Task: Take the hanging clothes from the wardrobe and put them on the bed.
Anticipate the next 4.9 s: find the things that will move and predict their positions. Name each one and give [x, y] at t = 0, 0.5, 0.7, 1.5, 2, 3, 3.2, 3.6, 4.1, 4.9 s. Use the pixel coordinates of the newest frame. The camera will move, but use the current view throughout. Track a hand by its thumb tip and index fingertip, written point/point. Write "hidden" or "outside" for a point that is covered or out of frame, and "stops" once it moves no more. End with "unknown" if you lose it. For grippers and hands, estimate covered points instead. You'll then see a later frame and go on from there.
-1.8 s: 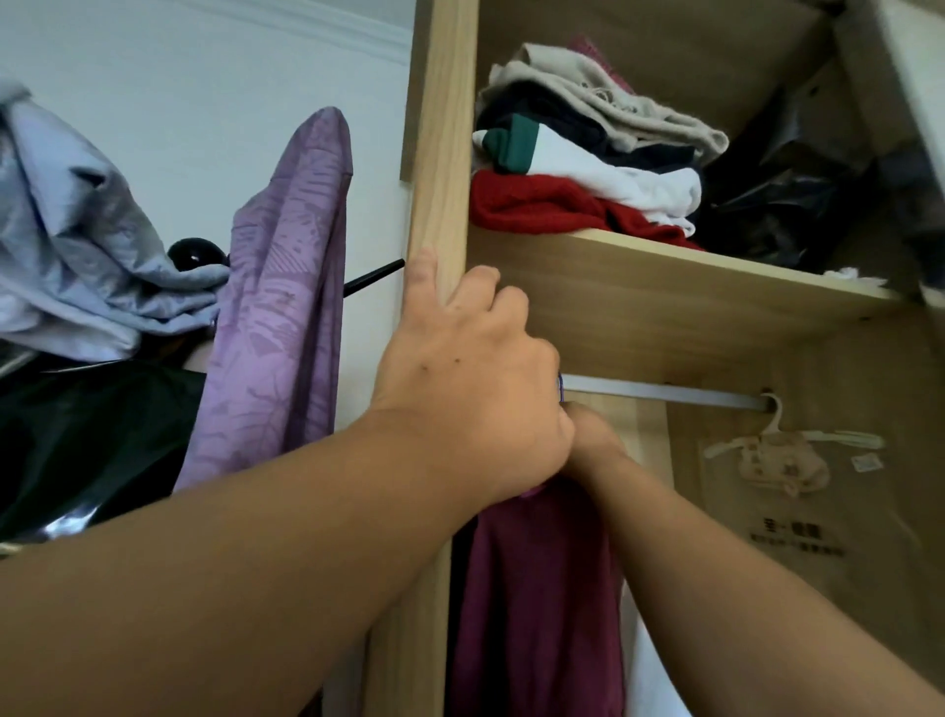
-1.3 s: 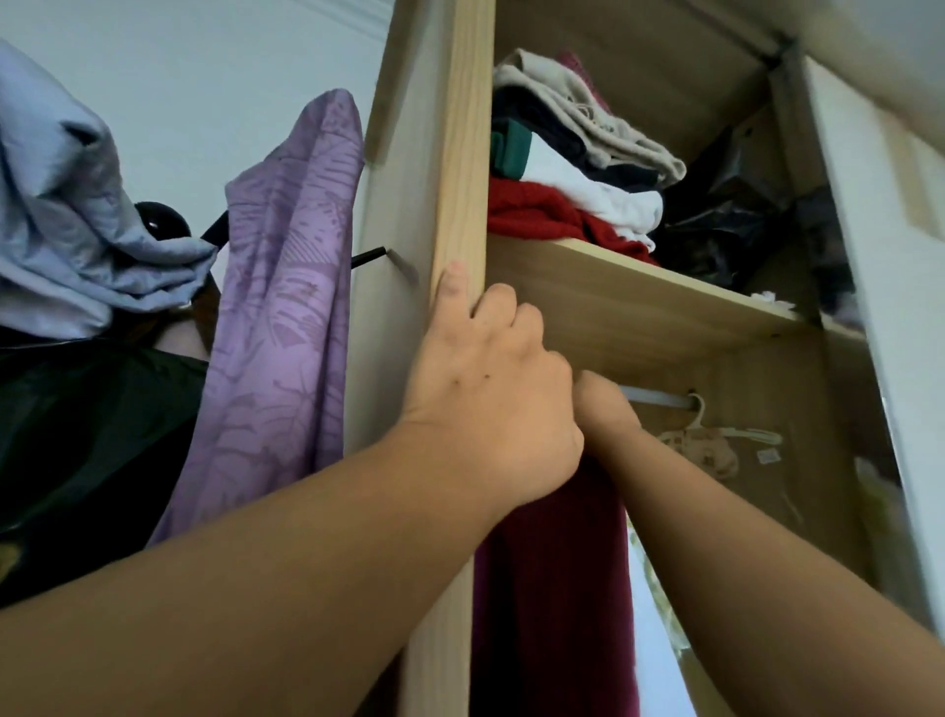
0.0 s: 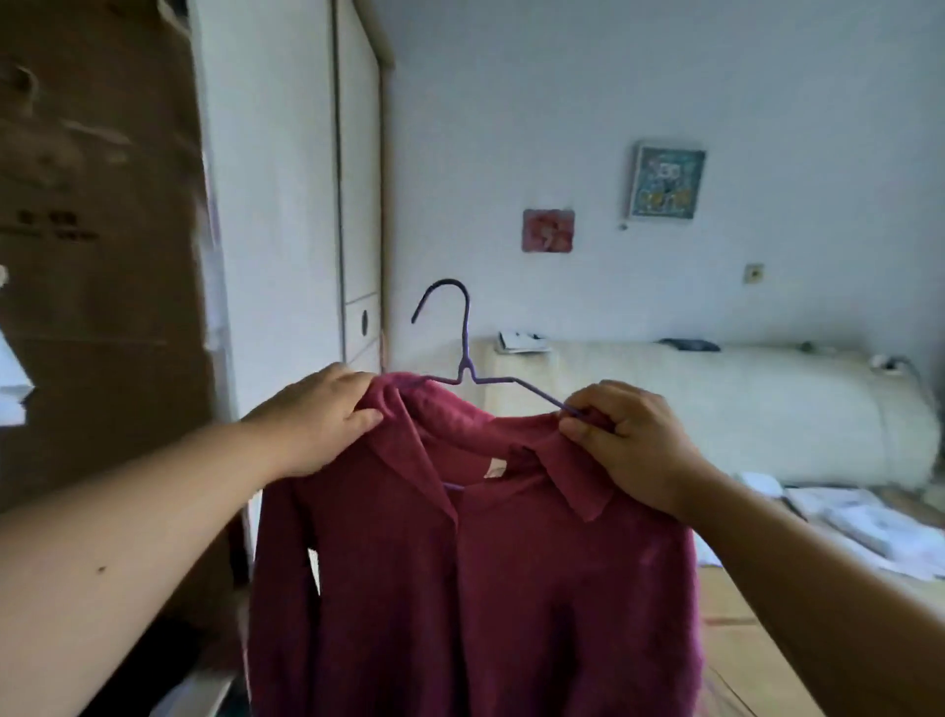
maroon collared shirt on hanger: [472, 577] outside outside hidden hidden outside stops
left hand: [386, 407]/[380, 387] [673, 540]/[680, 521] [790, 609]/[821, 607] outside outside outside outside outside/[793, 679] [343, 485]/[350, 437] [27, 310]/outside
right hand: [558, 423]/[554, 418] outside outside unknown

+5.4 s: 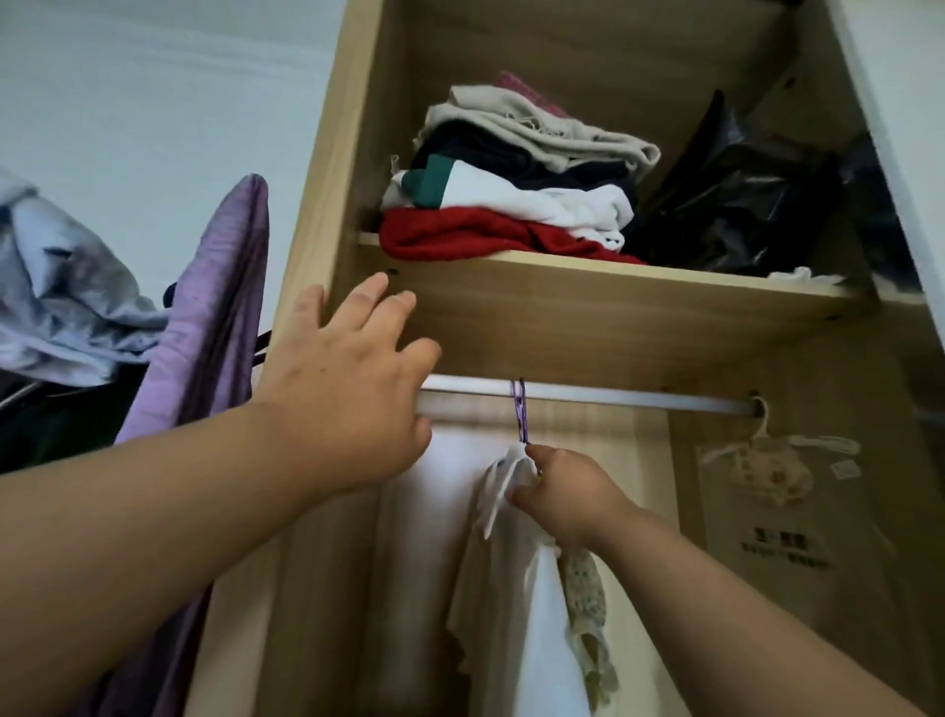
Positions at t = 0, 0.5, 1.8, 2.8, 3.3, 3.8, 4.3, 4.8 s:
white collared blouse on hanger: [520, 606] [499, 556] outside hidden hidden hidden hidden hidden
left hand: [439, 405]/[437, 337] [418, 402]/[394, 375] [638, 549]/[667, 472] unknown
right hand: [510, 487]/[524, 459] [505, 455]/[511, 458] [935, 692]/[939, 663] unknown

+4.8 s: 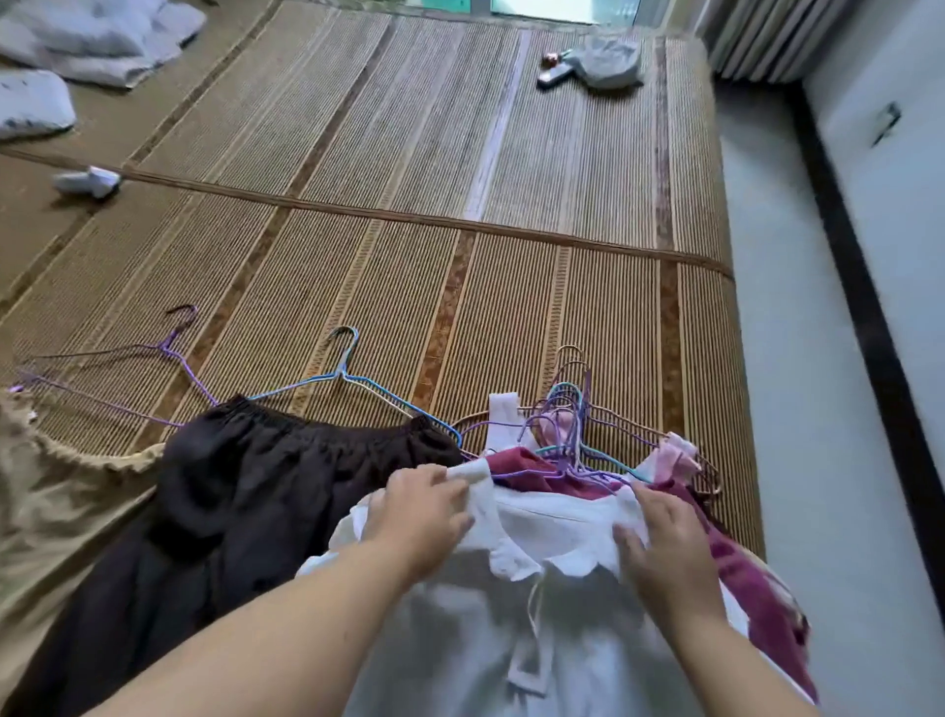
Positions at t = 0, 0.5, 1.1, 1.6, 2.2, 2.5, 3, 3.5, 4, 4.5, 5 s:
white collared blouse on hanger: [532, 636] [670, 611] stops
left hand: [470, 507]/[468, 478] [420, 557]/[436, 481] unknown
right hand: [616, 522]/[627, 486] [506, 532]/[506, 449] unknown

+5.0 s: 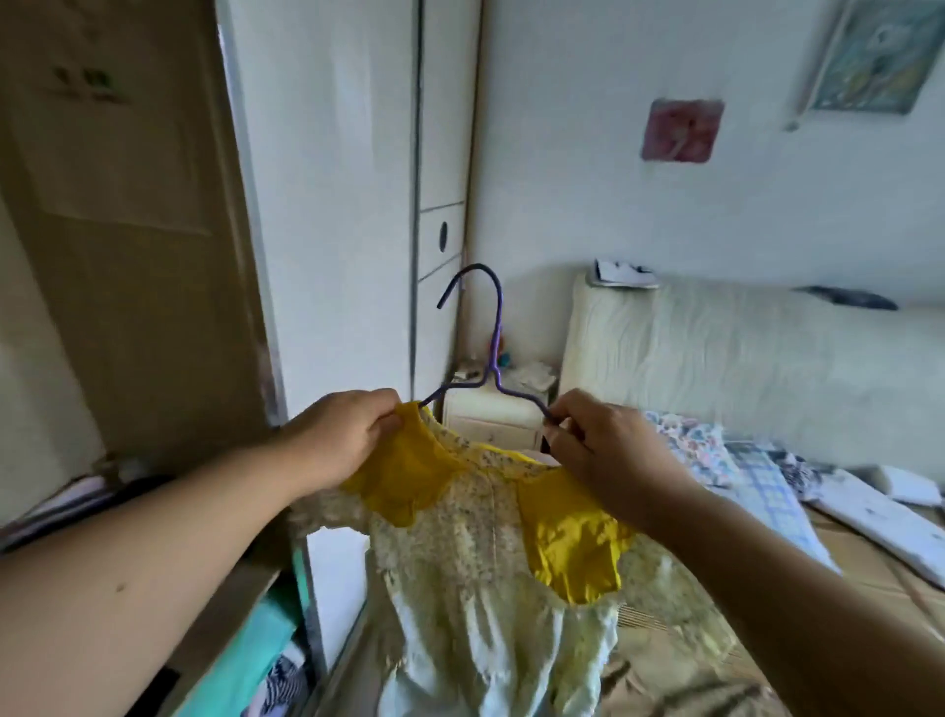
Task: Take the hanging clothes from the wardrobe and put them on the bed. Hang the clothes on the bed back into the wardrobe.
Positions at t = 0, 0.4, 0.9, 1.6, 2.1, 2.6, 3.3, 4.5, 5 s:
floral dress with yellow collar on hanger: [487, 584] [645, 659] [661, 707] outside outside outside outside outside outside
left hand: [402, 420]/[399, 432] [580, 479]/[578, 481] [661, 542]/[648, 546] [725, 652]/[724, 656] outside outside outside outside unknown
right hand: [543, 425]/[539, 421] [798, 619]/[794, 617] outside outside outside outside outside unknown

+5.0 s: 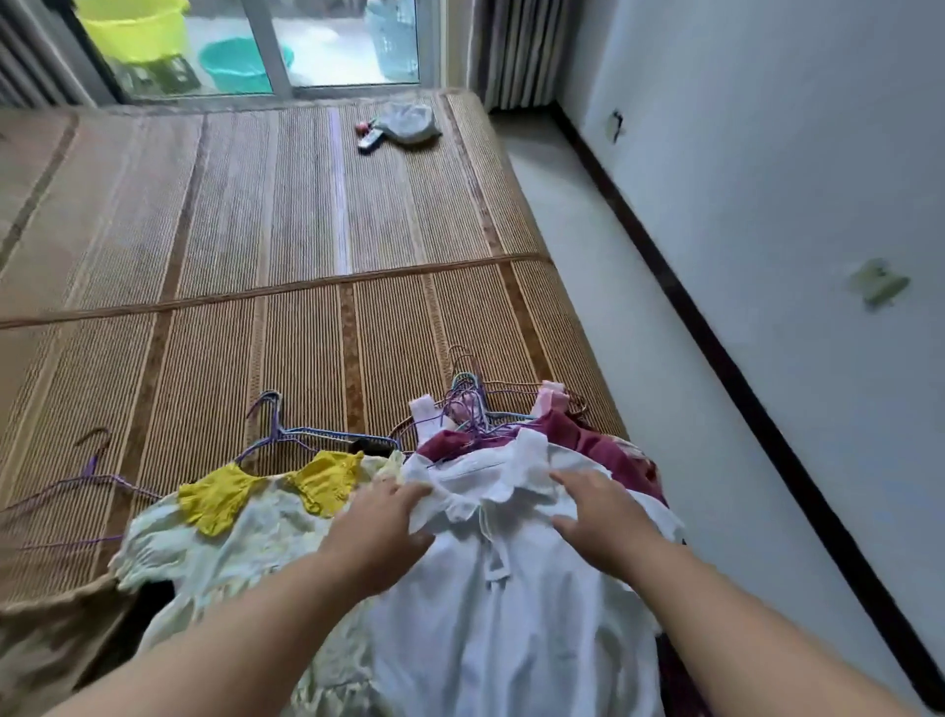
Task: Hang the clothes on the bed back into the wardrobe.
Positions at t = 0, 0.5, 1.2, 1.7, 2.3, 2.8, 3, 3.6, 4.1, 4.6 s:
white collared blouse on hanger: [509, 599] [509, 593] [524, 611] [493, 655] [580, 626] [940, 490] outside [930, 321] [905, 245] [708, 254]
left hand: [433, 526]/[430, 480] [435, 505]/[418, 454] [412, 506]/[409, 507] [294, 467]/[250, 503] [456, 297]/[455, 298] [924, 192]/[903, 170] outside/[937, 178] outside/[938, 78] [852, 160]/[842, 155] [662, 197]/[648, 197]
right hand: [552, 515]/[548, 469] [548, 462]/[552, 447] [635, 495]/[609, 496] [768, 446]/[735, 465] outside outside outside outside outside/[922, 65] [691, 80]/[677, 88]

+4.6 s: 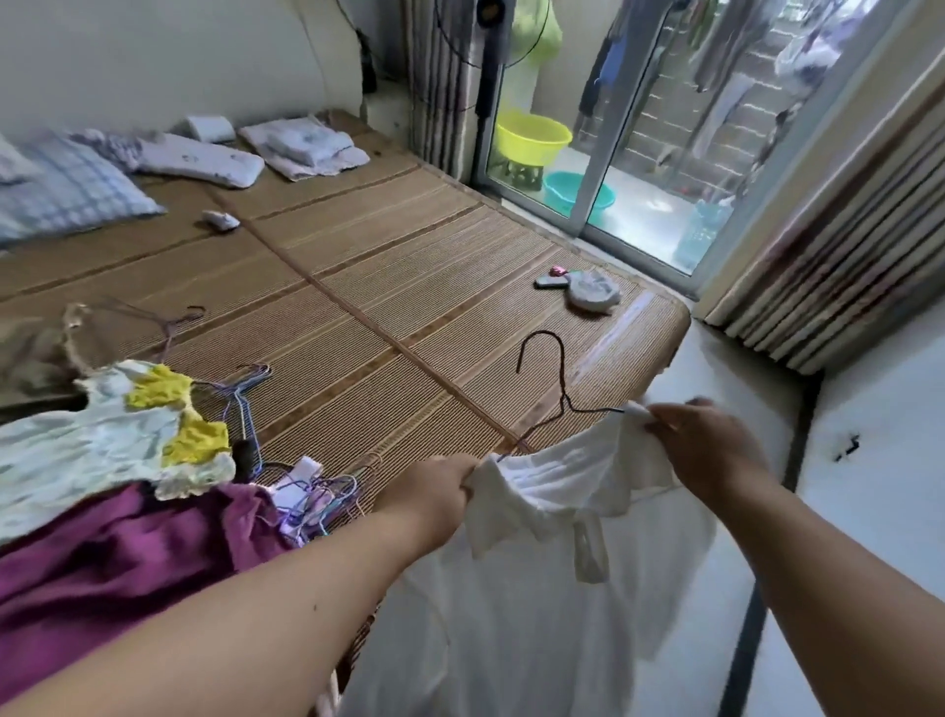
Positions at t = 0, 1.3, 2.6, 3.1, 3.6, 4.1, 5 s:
maroon collared shirt on hanger: [118, 577] [118, 577] [118, 577] [118, 577] [114, 636] [75, 708] outside
white collared blouse on hanger: [539, 606] [481, 459] stops
left hand: [470, 480]/[484, 472] [413, 416]/[404, 399] [147, 611]/[150, 549] [195, 684]/[191, 629] [185, 671]/[179, 619] outside unknown
right hand: [647, 414]/[637, 410] [460, 389]/[452, 369] [260, 544]/[249, 502] [273, 570]/[288, 543] [276, 565]/[264, 557] [135, 592]/[96, 595] unknown

